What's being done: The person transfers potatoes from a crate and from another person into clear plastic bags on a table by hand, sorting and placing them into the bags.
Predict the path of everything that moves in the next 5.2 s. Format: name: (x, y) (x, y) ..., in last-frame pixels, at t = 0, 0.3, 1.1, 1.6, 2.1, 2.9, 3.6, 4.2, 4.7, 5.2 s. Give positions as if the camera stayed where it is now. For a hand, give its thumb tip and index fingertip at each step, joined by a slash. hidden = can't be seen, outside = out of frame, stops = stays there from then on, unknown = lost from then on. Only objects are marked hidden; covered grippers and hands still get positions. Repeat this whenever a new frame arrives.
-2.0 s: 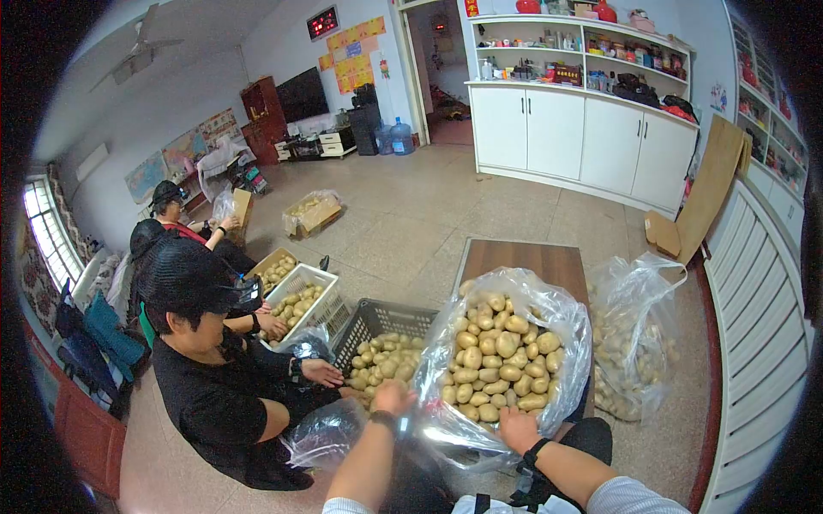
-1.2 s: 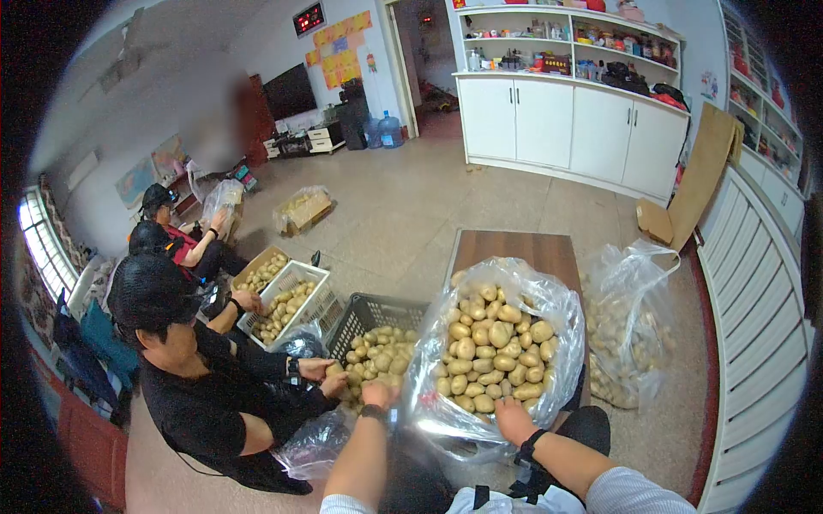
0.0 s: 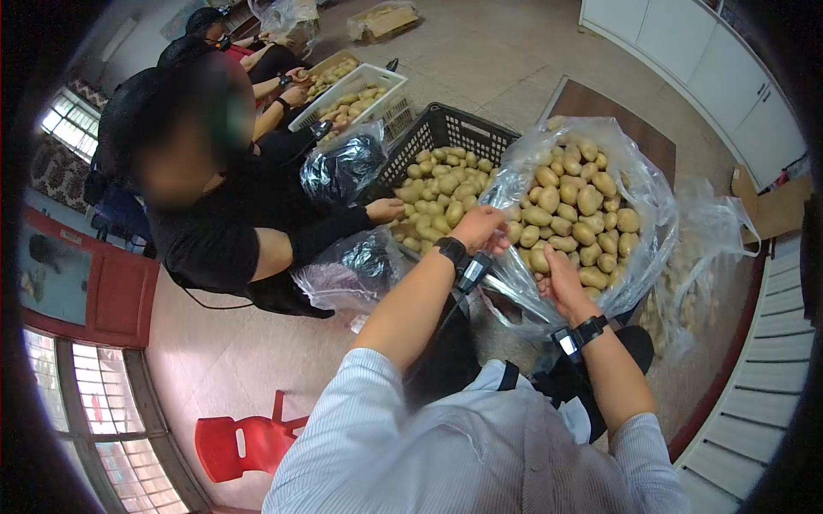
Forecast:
small yellow potato: (540, 258) (538, 254) (481, 219) (451, 211) (444, 211) hidden hidden hidden hidden hidden
oval yellow potato: hidden hidden hidden hidden hidden (561, 295) (557, 274) (536, 265) (522, 240) (471, 204)
left hand: (505, 215)/(504, 220) (519, 230)/(517, 237) (484, 204)/(487, 205) (446, 201)/(447, 201) (442, 203)/(444, 204) (437, 221)/(427, 216) (496, 211)/(493, 206) (541, 271)/(542, 257) (531, 228)/(526, 234) (467, 189)/(474, 197)
right hand: (549, 246)/(541, 263) (546, 239)/(538, 260) (567, 277)/(572, 266) (586, 292)/(595, 286) (579, 296)/(581, 289) (559, 306)/(568, 284) (559, 274)/(555, 269) (549, 256)/(534, 274) (564, 269)/(568, 266) (586, 286)/(593, 271)

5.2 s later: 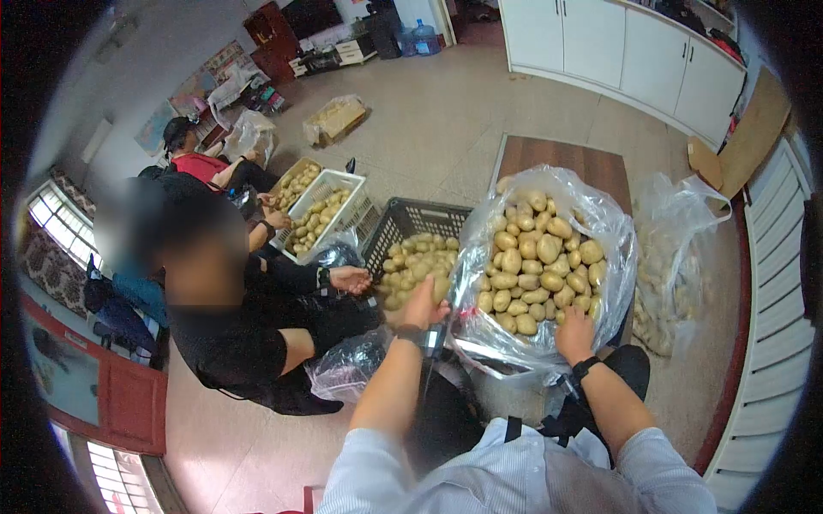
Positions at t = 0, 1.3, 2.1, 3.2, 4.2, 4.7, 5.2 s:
oblong yellow potato: (563, 316) (550, 328) (514, 322) (452, 286) hidden hidden hidden
left hand: (431, 276)/(441, 281) (417, 310)/(409, 310) (497, 301)/(496, 303) (443, 279)/(448, 282) (484, 303)/(494, 301) outside/(638, 512) outside/(650, 497)
right hand: (565, 326)/(567, 311) (552, 320)/(552, 323) (519, 322)/(515, 318) (568, 313)/(573, 304) (565, 333)/(567, 324) (559, 337)/(563, 325) (555, 339)/(558, 327)

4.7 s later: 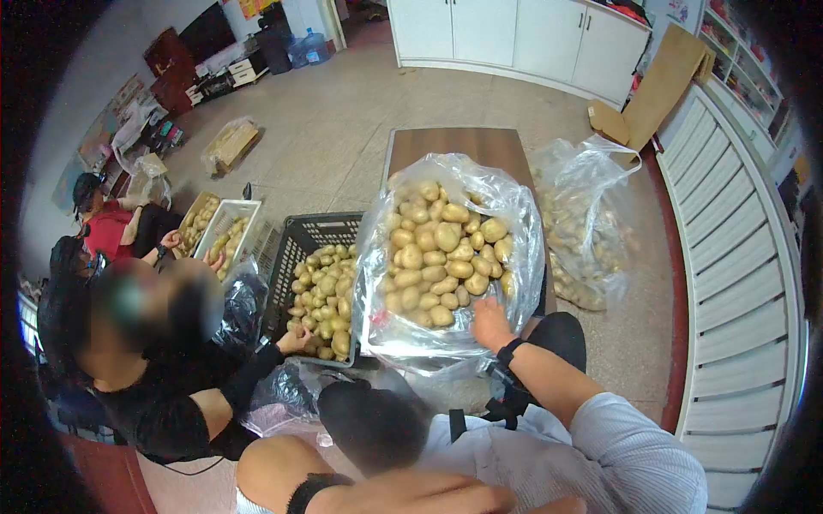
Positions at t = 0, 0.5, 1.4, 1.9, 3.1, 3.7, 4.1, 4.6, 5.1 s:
yellow potato: hidden hidden (450, 302) (417, 308) (328, 308) hidden hidden hidden hidden
left hand: outside outside (391, 296)/(390, 292) (411, 299)/(416, 300) (323, 296)/(328, 295) (319, 317)/(317, 315) stops
right hand: (478, 321)/(479, 308) (474, 324)/(475, 311) (453, 299)/(449, 304) (422, 297)/(416, 298) (482, 294)/(496, 275) (491, 294)/(506, 280) (489, 306)/(497, 295) (474, 315)/(487, 301) (467, 311)/(474, 302)

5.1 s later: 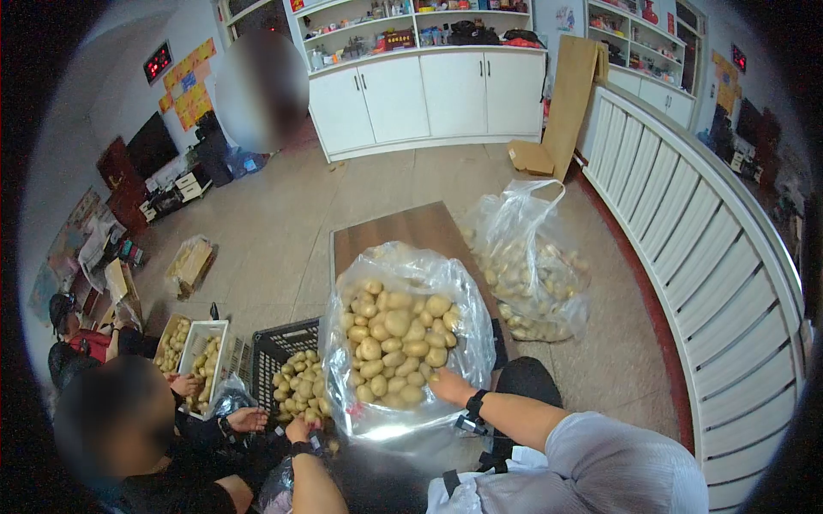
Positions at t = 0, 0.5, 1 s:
large yellow potato: (433, 377) (429, 381) (392, 390)
left hand: (309, 419)/(303, 422) (315, 397)/(322, 397) (329, 392)/(333, 394)
right hand: (431, 384)/(437, 374) (428, 379)/(427, 379) (392, 386)/(391, 392)

